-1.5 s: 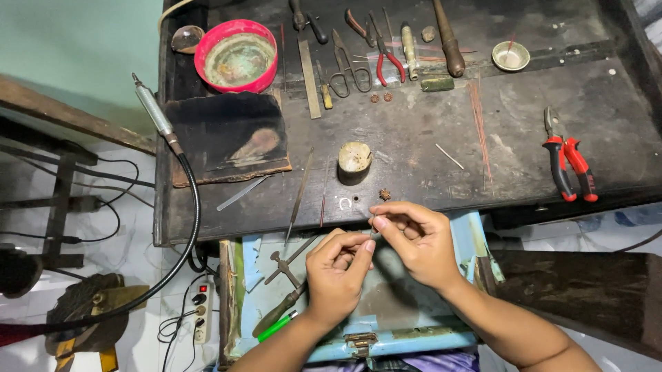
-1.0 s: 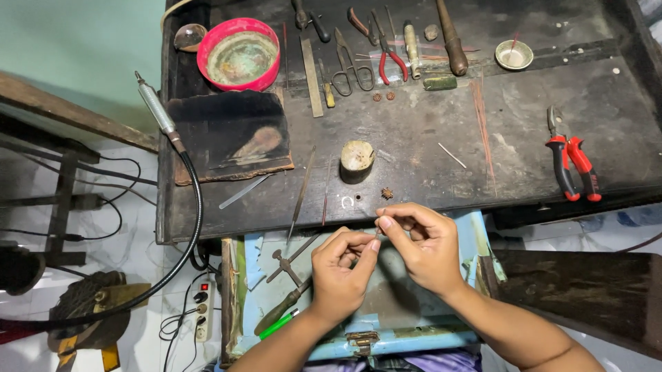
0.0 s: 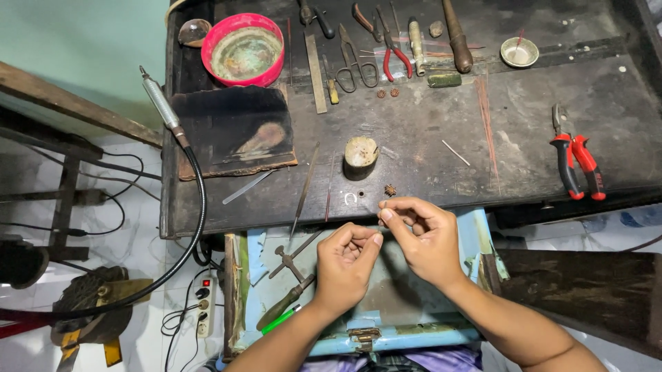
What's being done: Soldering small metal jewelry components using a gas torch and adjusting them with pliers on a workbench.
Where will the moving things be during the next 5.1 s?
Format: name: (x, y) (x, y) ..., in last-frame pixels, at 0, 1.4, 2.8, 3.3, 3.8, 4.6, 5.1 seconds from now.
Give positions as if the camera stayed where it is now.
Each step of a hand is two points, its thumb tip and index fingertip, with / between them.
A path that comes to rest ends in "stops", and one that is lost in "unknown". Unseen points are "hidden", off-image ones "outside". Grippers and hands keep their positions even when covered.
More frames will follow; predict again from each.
thin silver wire: (380, 224) (378, 215) hidden hidden (350, 172) (354, 171) (370, 210)
small red-handled pliers: (392, 49) hidden (393, 36) (351, 223) (301, 214) (286, 191) (338, 217)
left hand: (378, 242)/(380, 241) (314, 211)/(313, 201) (348, 226)/(351, 218) (341, 253)/(343, 189) (314, 216)/(309, 187) (277, 173)/(293, 158) (346, 244)/(325, 201)
right hand: (385, 217)/(383, 209) (394, 220)/(391, 210) (406, 39)/(411, 21) (363, 218)/(357, 209) (355, 188)/(354, 176) (360, 188)/(359, 180) (377, 229)/(376, 225)

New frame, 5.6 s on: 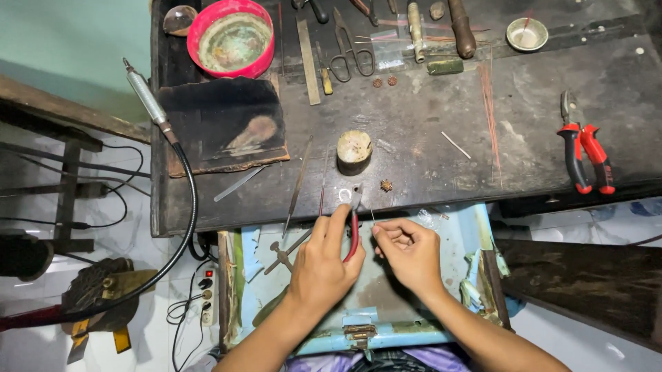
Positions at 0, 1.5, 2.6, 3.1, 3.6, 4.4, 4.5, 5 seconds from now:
left hand: (357, 242)/(345, 204) (365, 241)/(364, 212) (366, 240)/(362, 212) (358, 237)/(348, 209) (361, 236)/(360, 207) stops

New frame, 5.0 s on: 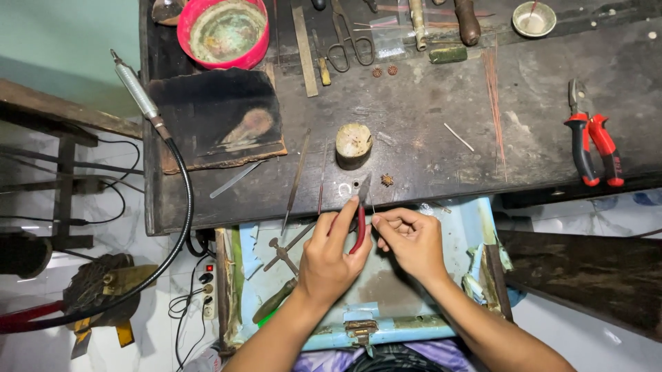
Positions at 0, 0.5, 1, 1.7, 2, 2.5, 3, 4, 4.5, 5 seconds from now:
small red-handled pliers: (358, 209) (360, 211) (360, 214) (354, 210) (360, 213) (341, 209) (347, 211) (349, 213) (354, 212) (359, 206)
left hand: (366, 226)/(360, 199) (366, 229)/(365, 201) (365, 233)/(364, 204) (364, 226)/(356, 198) (369, 230)/(365, 200) (359, 228)/(333, 194) (365, 235)/(344, 203) (366, 233)/(345, 206) (365, 229)/(350, 201) (368, 221)/(365, 191)
right hand: (377, 222)/(374, 218) (377, 222)/(374, 218) (377, 220)/(373, 216) (376, 220)/(374, 216) (374, 222)/(371, 219) (384, 215)/(384, 208) (398, 189)/(393, 187) (389, 220)/(387, 215) stops

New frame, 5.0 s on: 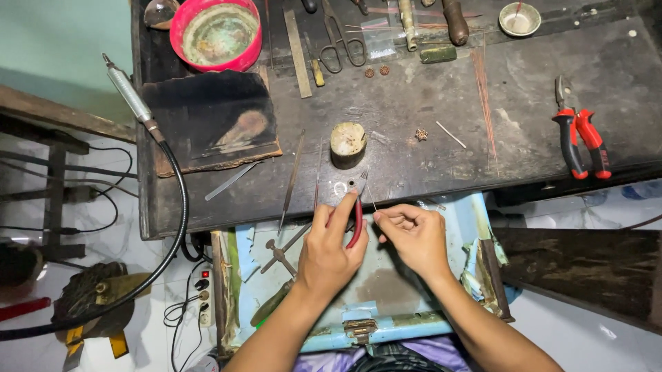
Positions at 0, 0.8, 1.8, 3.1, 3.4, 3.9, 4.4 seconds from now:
small red-handled pliers: (354, 207) (361, 210) (357, 213) (352, 210) (349, 208) (360, 214) (362, 218)
left hand: (363, 221)/(360, 192) (370, 227)/(370, 194) (370, 229)/(364, 199) (364, 225)/(356, 194) (362, 222)/(351, 193) (368, 230)/(367, 202) (371, 233)/(370, 204)

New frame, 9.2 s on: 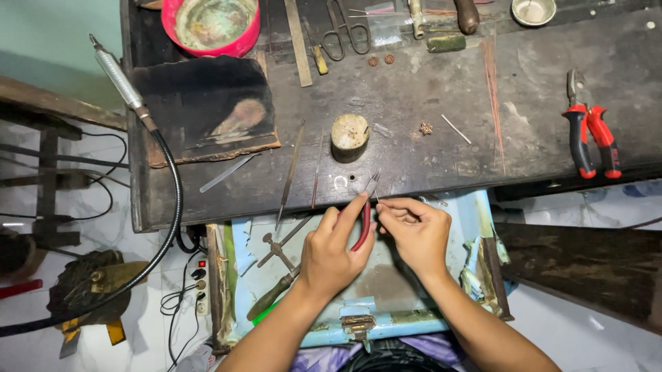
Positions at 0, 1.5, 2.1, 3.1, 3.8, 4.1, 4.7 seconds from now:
thin silver wire: (376, 198) (360, 198) (374, 201) stops
small red-handled pliers: (363, 208) (336, 200) (363, 214) (354, 210) (363, 208) (359, 206) (356, 211)
left hand: (374, 223)/(371, 195) (352, 217)/(329, 187) (364, 232)/(368, 202) (358, 225)/(358, 196) (367, 225)/(368, 193) (367, 223)/(365, 195) (363, 227)/(360, 198)
right hand: (379, 212)/(381, 203) (371, 218)/(365, 215) (373, 213)/(366, 210) stops

